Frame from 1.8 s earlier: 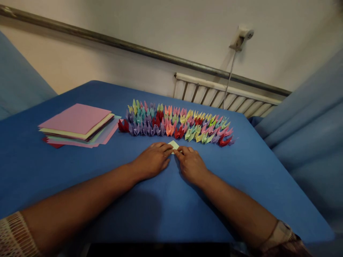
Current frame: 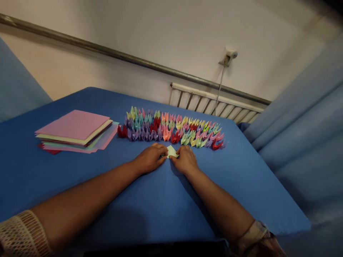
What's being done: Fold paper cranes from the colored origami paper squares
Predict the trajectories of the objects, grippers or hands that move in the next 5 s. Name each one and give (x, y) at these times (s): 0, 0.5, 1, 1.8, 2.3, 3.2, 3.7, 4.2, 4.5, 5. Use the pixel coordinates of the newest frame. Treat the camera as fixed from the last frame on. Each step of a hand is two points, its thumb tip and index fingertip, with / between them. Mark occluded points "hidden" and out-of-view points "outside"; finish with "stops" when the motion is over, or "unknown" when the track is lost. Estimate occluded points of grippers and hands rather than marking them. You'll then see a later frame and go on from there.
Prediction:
light green folded origami paper: (171, 152) (170, 152) (169, 153) (171, 153) (166, 155) (168, 153) (167, 149) (170, 147) (172, 148) (168, 161)
left hand: (167, 158)/(168, 157) (167, 158)/(169, 157) (164, 160)/(167, 158) (165, 158)/(168, 157) (166, 157)/(167, 142) (172, 154)/(168, 151) (170, 149)/(166, 148) (169, 150)/(166, 148) (170, 152)/(168, 149) (171, 152)/(169, 151)
right hand: (171, 156)/(177, 154) (171, 155)/(177, 153) (170, 157)/(175, 154) (170, 158)/(176, 152) (170, 158)/(170, 154) (171, 150)/(173, 153) (172, 148)/(171, 153) (172, 149)/(173, 149) (177, 145)/(176, 150) (171, 152)/(173, 159)

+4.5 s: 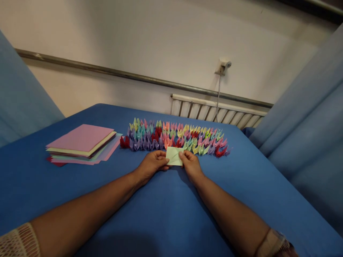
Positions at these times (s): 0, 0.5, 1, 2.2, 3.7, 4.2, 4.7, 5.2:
light green folded origami paper: (174, 156) (171, 169) (175, 166) (170, 155) (172, 154) (173, 154) (178, 157) (175, 158)
left hand: (173, 160)/(170, 158) (173, 160)/(171, 160) (174, 166)/(176, 156) (170, 158)/(169, 146) (170, 156)/(171, 146) (170, 157)/(172, 146) (177, 165)/(178, 151) (178, 168)/(176, 153)
right hand: (179, 153)/(179, 158) (174, 159)/(176, 167) (178, 154)/(179, 163) (178, 154)/(175, 158) (172, 162)/(174, 159) (173, 162)/(174, 159) (176, 157)/(176, 157) (174, 165)/(174, 158)

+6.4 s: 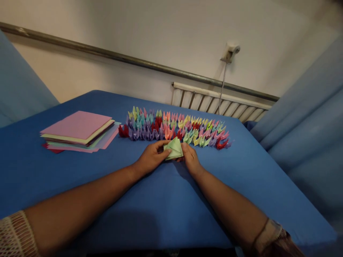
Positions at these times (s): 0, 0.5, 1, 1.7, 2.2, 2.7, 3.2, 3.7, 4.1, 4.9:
left hand: (174, 151)/(174, 142) (171, 148)/(170, 139) (168, 147)/(170, 143) (169, 145)/(167, 141) (169, 146)/(166, 142) (169, 146)/(164, 143) (172, 161)/(176, 153) (171, 149)/(168, 151) (169, 146)/(164, 146) (170, 145)/(165, 141)
right hand: (182, 144)/(175, 151) (174, 151)/(173, 150) (178, 150)/(174, 140) (176, 151)/(174, 148) (176, 152)/(174, 151) (169, 162)/(167, 150) (178, 152)/(179, 151) (178, 150)/(179, 150) (179, 147)/(182, 146) (179, 146)/(178, 149)

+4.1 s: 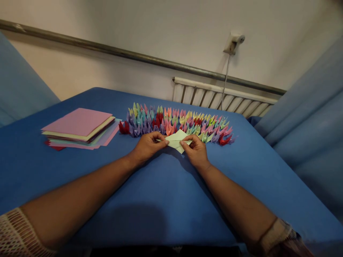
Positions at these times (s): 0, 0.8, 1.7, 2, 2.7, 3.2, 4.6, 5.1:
light green folded origami paper: (176, 141) (173, 145) (167, 159) (168, 161) (170, 154) (171, 157) (172, 153) (173, 154)
left hand: (170, 142)/(165, 142) (171, 141)/(165, 137) (176, 151)/(171, 152) (176, 159)/(177, 153) (174, 152)/(172, 141) (170, 157)/(177, 145) (169, 170)/(165, 163) (169, 167)/(171, 165)
right hand: (181, 143)/(183, 142) (180, 142)/(179, 145) (173, 151)/(176, 146) (178, 142)/(181, 149) (180, 142)/(182, 144) (182, 148)/(178, 141) (179, 158)/(186, 140) (174, 164)/(184, 147)

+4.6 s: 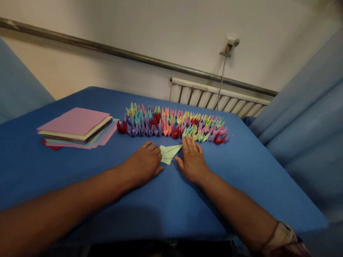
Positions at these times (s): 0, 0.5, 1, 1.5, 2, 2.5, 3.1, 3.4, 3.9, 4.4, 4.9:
left hand: (166, 168)/(162, 162) (166, 166)/(168, 164) (166, 156)/(168, 157) (170, 153)/(170, 152) (173, 160)/(170, 160) (171, 153)/(171, 150) (167, 146)/(166, 140) (168, 148)/(163, 144) (165, 145)/(159, 131) (171, 170)/(176, 160) (172, 161)/(171, 163)
right hand: (176, 157)/(183, 140) (171, 163)/(180, 146) (175, 156)/(182, 139) (176, 151)/(174, 147) (173, 160)/(172, 159) (172, 154)/(174, 152) (174, 155)/(175, 154) (172, 156)/(174, 151) (176, 152)/(178, 149) (184, 156)/(183, 148) (179, 160)/(180, 161)

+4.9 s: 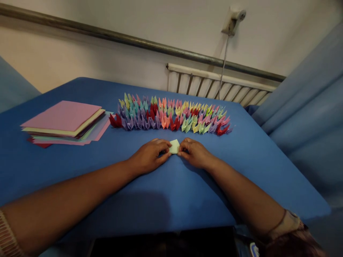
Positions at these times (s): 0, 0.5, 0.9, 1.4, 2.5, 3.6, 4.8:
light green folded origami paper: (173, 147) (173, 147) (174, 147) (172, 147) (179, 153) (174, 152) (176, 151)
left hand: (170, 155)/(170, 156) (169, 150)/(166, 153) (168, 155)/(174, 155) (169, 160)/(175, 155) (175, 163)/(177, 160) (168, 153)/(169, 154) (168, 163)/(175, 157)
right hand: (179, 153)/(179, 154) (180, 150)/(181, 153) (182, 151)/(183, 152) (177, 147)/(173, 135) (184, 162)/(180, 155) (179, 155)/(182, 157) (178, 159)/(174, 157)

